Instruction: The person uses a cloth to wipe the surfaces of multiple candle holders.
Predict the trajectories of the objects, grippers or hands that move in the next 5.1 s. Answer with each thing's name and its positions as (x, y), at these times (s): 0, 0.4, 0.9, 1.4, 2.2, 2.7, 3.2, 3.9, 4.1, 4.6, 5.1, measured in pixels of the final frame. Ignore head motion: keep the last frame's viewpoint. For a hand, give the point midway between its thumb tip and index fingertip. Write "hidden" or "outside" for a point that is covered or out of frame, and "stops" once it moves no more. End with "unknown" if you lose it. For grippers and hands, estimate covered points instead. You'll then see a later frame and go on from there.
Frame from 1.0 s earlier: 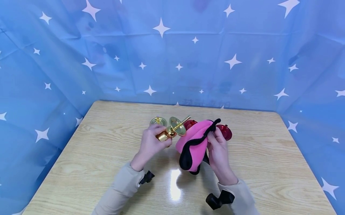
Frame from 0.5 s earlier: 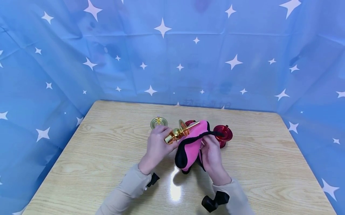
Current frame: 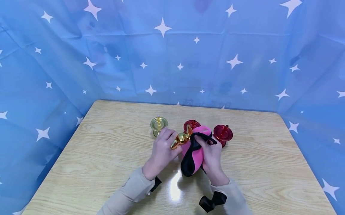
pink cloth with black trim: (195, 150) (199, 147) (194, 151) (200, 146) (200, 146) (198, 147) (197, 153) (202, 149) (204, 147) (194, 153) (200, 150)
right hand: (201, 135) (210, 130) (202, 137) (209, 131) (209, 129) (205, 131) (204, 138) (212, 137) (215, 135) (202, 142) (205, 135)

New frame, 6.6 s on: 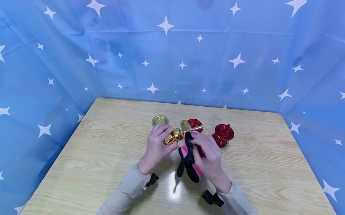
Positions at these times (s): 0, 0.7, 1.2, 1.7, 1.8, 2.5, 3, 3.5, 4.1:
large gold candle holder: (179, 133) (181, 142) (181, 133) (190, 140) (190, 139) (186, 131) (190, 133) (193, 134) (198, 130)
pink cloth with black trim: (190, 156) (203, 149) (195, 150) (195, 152) (195, 152) (193, 153) (195, 152) (197, 155) (199, 154)
left hand: (179, 136) (183, 144) (185, 137) (192, 142) (193, 143) (189, 136) (193, 139) (194, 142) (192, 139)
right hand: (198, 142) (206, 137) (208, 136) (202, 135) (202, 136) (201, 139) (205, 138) (208, 140) (209, 137)

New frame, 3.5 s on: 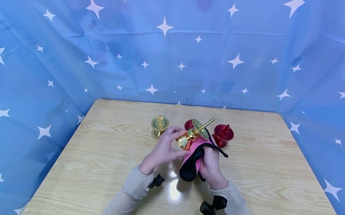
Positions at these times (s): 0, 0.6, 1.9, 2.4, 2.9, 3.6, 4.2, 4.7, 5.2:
large gold candle holder: (192, 134) (197, 131) (190, 123) (189, 124) (194, 130) (191, 126) (187, 125) (186, 125) (183, 129)
pink cloth with black trim: (197, 155) (199, 154) (195, 151) (195, 152) (199, 146) (198, 147) (198, 148) (197, 149) (194, 150)
left hand: (193, 143) (191, 139) (187, 133) (184, 133) (186, 138) (184, 135) stops
right hand: (207, 141) (208, 137) (203, 137) (199, 139) (205, 130) unknown

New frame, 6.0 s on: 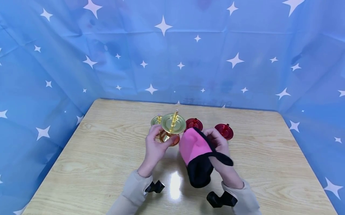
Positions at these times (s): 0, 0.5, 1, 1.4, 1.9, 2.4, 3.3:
large gold candle holder: (171, 130) (143, 127) (127, 125) (127, 124) (129, 124) (130, 125) (131, 126)
pink cloth with black trim: (198, 155) (229, 158) (259, 161) (261, 161) (254, 162) (253, 164) (252, 165)
left hand: (177, 132) (150, 128) (135, 127) (134, 126) (136, 126) (137, 127) (138, 129)

